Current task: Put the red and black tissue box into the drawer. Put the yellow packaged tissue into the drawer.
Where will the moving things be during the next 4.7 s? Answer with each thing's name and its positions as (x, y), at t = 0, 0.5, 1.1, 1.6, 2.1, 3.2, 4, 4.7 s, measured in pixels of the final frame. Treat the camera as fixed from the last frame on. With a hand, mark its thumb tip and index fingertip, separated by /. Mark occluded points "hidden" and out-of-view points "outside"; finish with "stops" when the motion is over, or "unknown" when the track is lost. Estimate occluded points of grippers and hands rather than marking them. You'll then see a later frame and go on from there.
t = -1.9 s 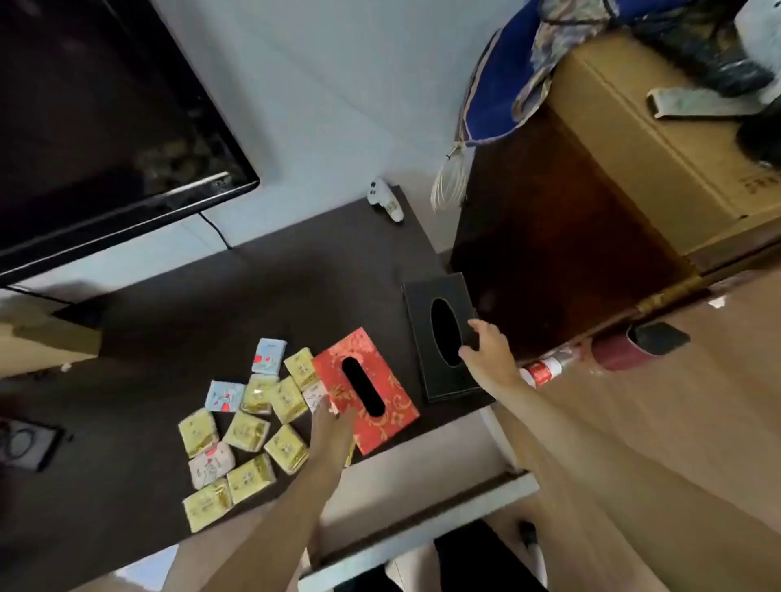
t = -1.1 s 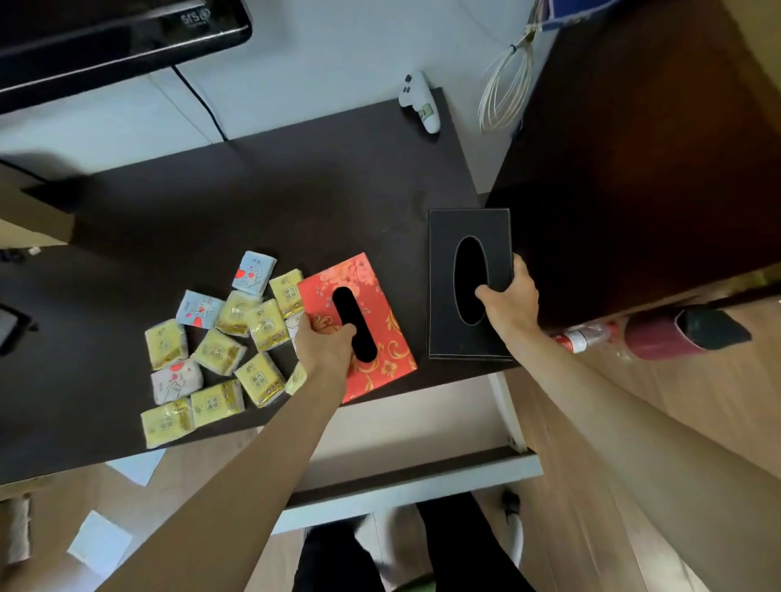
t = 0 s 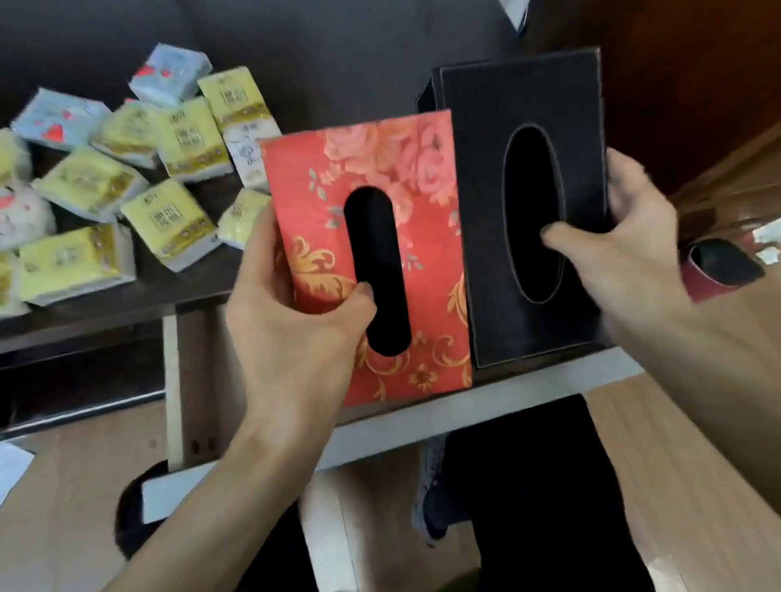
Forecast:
red floral tissue box: (372, 262) (403, 354) (429, 461) (448, 445) (433, 412) (444, 429) (430, 415) (430, 415)
black tissue box: (527, 210) (536, 255) (569, 368) (550, 367) (544, 366) (544, 368) (522, 375) (522, 375)
yellow tissue pack: (170, 223) (170, 223) (170, 223) (170, 223) (170, 223) (170, 223) (176, 226) (238, 234)
yellow tissue pack: (245, 220) (245, 220) (245, 220) (245, 220) (245, 220) (245, 220) (265, 223) (316, 241)
left hand: (364, 283)/(310, 201) (386, 352)/(354, 281) (400, 442)/(378, 393) (421, 412)/(396, 385) (425, 361)/(401, 282) (434, 355)/(429, 330) (167, 260)/(166, 219) (253, 295)/(225, 229)
right hand: (544, 236)/(573, 156) (543, 276)/(564, 195) (576, 372)/(575, 328) (547, 360)/(576, 304) (530, 346)/(556, 265) (532, 336)/(527, 264) (274, 257)/(246, 217) (294, 305)/(304, 251)

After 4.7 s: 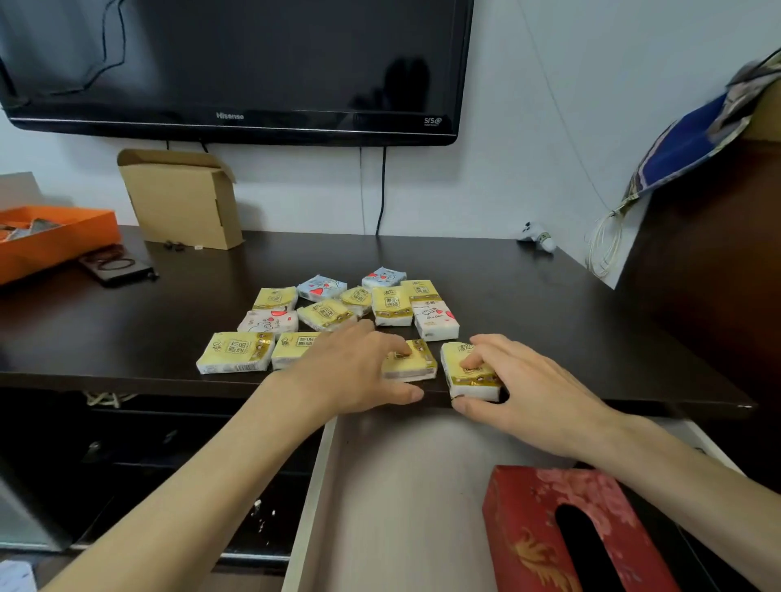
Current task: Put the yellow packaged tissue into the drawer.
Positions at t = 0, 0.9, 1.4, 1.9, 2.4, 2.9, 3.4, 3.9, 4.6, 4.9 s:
yellow tissue pack: (408, 360) (421, 369) (405, 406) (386, 489) (396, 499) (397, 494) stops
yellow tissue pack: (470, 370) (506, 371) (489, 397) (451, 484) (437, 496) stops
yellow tissue pack: (236, 352) (236, 352) (236, 352) (236, 352) (236, 352) (236, 352) (236, 352) (239, 353) (267, 369) (274, 373)
yellow tissue pack: (295, 349) (295, 349) (295, 349) (295, 349) (295, 349) (295, 349) (295, 349) (311, 352) (363, 363) (362, 366)
left hand: (422, 389)/(408, 347) (444, 368)/(417, 365) (424, 443)/(412, 398) (395, 526)/(393, 480) (398, 537)/(393, 483) (424, 514)/(397, 483) (268, 322)/(270, 336) (264, 350)/(235, 359) (290, 386)/(266, 367) (292, 395)/(273, 373)
right hand: (456, 399)/(463, 371) (506, 399)/(507, 378) (486, 435)/(492, 390) (444, 524)/(453, 480) (428, 538)/(442, 487) (425, 544)/(443, 491) (367, 385)/(363, 387) (318, 367)/(312, 343) (356, 390)/(368, 367) (353, 389)/(370, 362)

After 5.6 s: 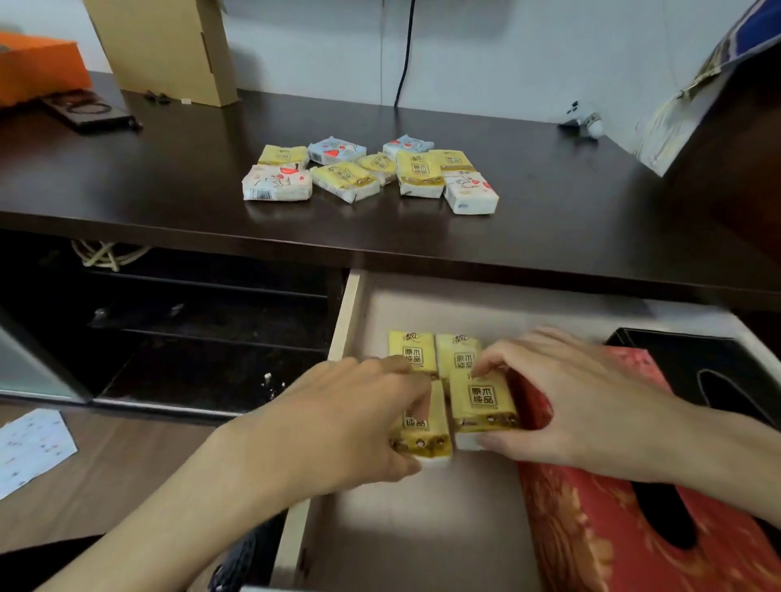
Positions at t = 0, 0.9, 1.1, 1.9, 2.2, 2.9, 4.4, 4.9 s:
yellow tissue pack: (412, 354) (412, 354) (412, 354) (432, 359) stops
yellow tissue pack: (460, 354) (460, 354) (460, 354) (475, 362) stops
yellow tissue pack: (422, 421) (412, 444) (411, 442) (434, 428) stops
yellow tissue pack: (482, 405) (486, 440) (485, 438) (491, 434) stops
yellow tissue pack: (347, 181) (347, 181) (347, 181) (347, 181) (347, 181) (372, 192) (415, 314) (442, 512)
yellow tissue pack: (420, 173) (420, 173) (420, 173) (420, 173) (420, 173) (418, 183) (512, 378) (508, 460)
left hand: (426, 466)/(427, 416) (411, 444)/(426, 363) (407, 456)/(421, 367) (443, 436)/(442, 373) (431, 302)/(429, 286) (387, 204)/(378, 198) (429, 345)/(437, 294) (453, 579)/(458, 498)
right hand: (479, 451)/(472, 378) (474, 453)/(453, 357) (475, 470)/(470, 384) (470, 452)/(476, 384) (466, 309)/(465, 307) (428, 211)/(428, 197) (506, 439)/(482, 343) unknown

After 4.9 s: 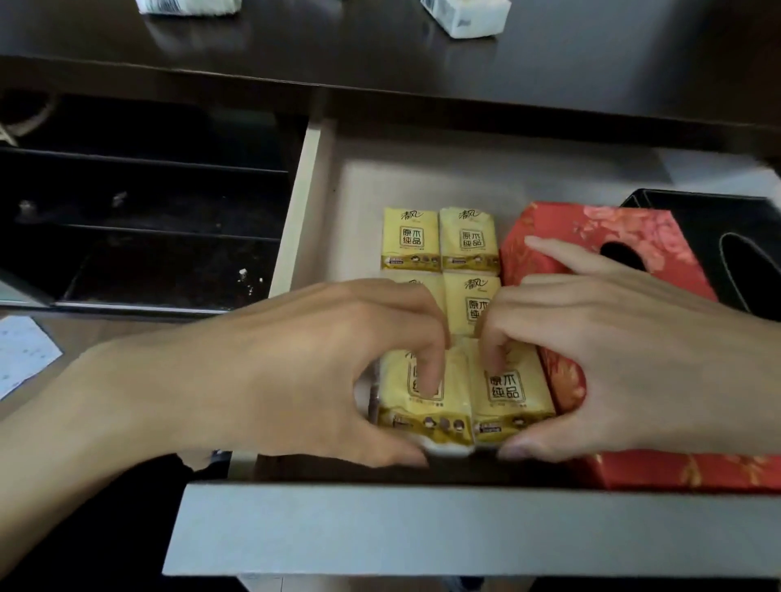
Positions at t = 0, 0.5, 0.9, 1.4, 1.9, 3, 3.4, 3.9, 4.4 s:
yellow tissue pack: (415, 293) (415, 293) (420, 322) (408, 311) stops
yellow tissue pack: (472, 303) (472, 303) (480, 325) (477, 310) stops
yellow tissue pack: (423, 393) (405, 420) (406, 410) stops
yellow tissue pack: (502, 338) (490, 412) stops
yellow tissue pack: outside outside outside outside outside (348, 10) (344, 47) (335, 57) (340, 70)
yellow tissue pack: outside outside outside outside outside outside outside (434, 37) (432, 50)
left hand: (434, 457)/(442, 379) (412, 397)/(423, 330) (433, 393)/(433, 332) (431, 294)/(416, 245) (437, 248)/(428, 223) outside/(349, 22) (361, 33)/outside (358, 59)/(337, 28) (355, 83)/(345, 31)

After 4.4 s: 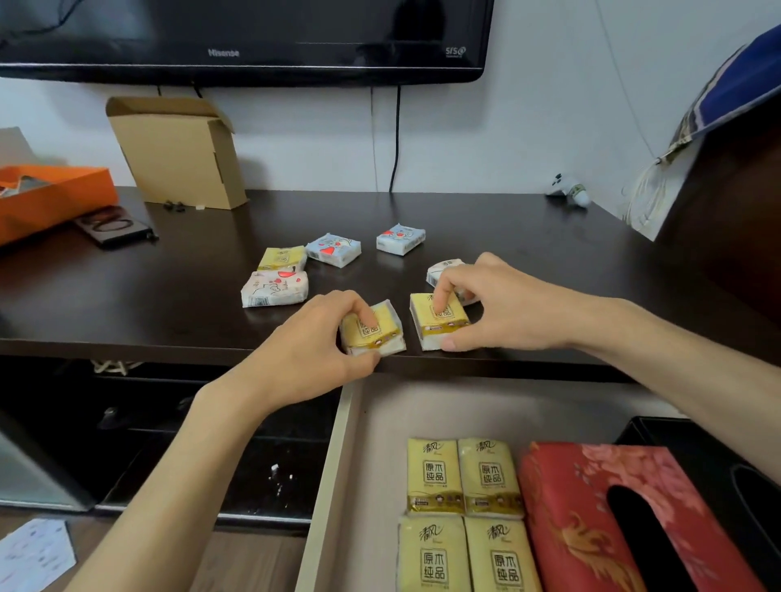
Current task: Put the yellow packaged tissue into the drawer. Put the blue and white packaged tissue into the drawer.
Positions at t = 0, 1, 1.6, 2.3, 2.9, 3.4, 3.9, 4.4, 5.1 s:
yellow tissue pack: (372, 330) (435, 465) stops
yellow tissue pack: (438, 317) (492, 457) stops
blue cartoon tissue pack: (333, 250) (333, 250) (333, 250) (333, 250) (351, 250) (374, 271) (376, 281) (381, 261) (345, 274)
blue cartoon tissue pack: (400, 239) (400, 239) (400, 239) (400, 239) (400, 239) (400, 239) (398, 238) (408, 236) (384, 241)
white cartoon tissue pack: (445, 273) (445, 273) (445, 273) (440, 281) (458, 279) (462, 280) (474, 286) stops
left hand: (382, 355)/(375, 323) (440, 508)/(442, 461) (448, 472)/(433, 451) (295, 306)/(293, 284) (362, 254)/(358, 232) (384, 270)/(380, 264) (370, 285)/(373, 259) (391, 272)/(386, 235) (356, 274)/(344, 242)
right hand: (441, 345)/(435, 310) (491, 497)/(489, 439) (475, 417)/(481, 421) (433, 295)/(430, 267) (445, 290)/(439, 266) (444, 286)/(450, 267) (406, 242)/(403, 227) (415, 261)/(423, 254) (376, 255)/(386, 225)

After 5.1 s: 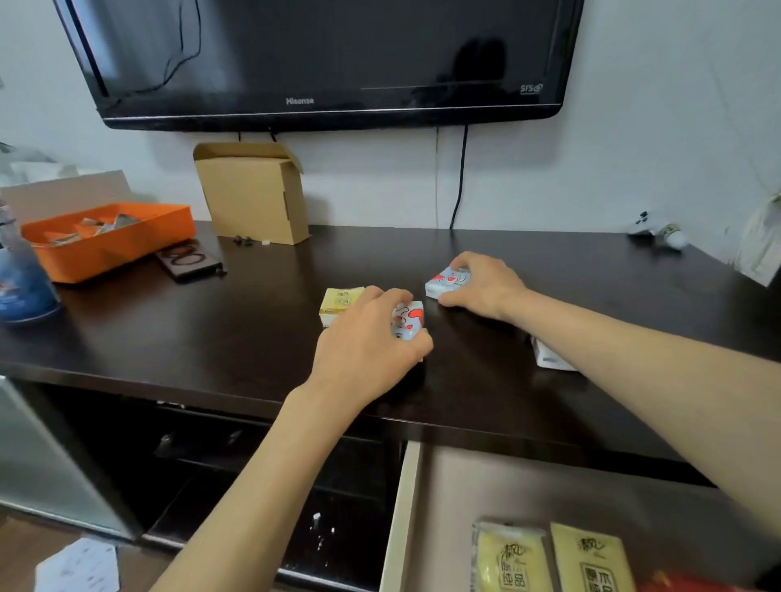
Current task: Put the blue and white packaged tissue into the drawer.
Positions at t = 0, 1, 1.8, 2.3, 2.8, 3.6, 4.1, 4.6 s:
blue cartoon tissue pack: (408, 320) (485, 382) (512, 591) outside outside outside stops
blue cartoon tissue pack: (448, 283) (607, 398) outside outside outside outside stops
white cartoon tissue pack: (369, 348) (369, 348) (369, 348) (369, 348) (369, 348) (383, 339) (467, 373) (463, 380)
white cartoon tissue pack: (553, 355) (553, 355) (553, 355) (553, 355) (553, 355) (550, 344) (533, 357) (529, 363)
left hand: (425, 326)/(412, 289) (452, 399)/(524, 345) outside/(579, 567) outside outside (399, 369)/(389, 347) (456, 382)/(471, 384) (473, 410)/(469, 331)
right hand: (441, 300)/(451, 267) (636, 454)/(608, 371) outside outside outside (544, 368)/(537, 338) (534, 387)/(525, 325) (532, 396)/(525, 325)

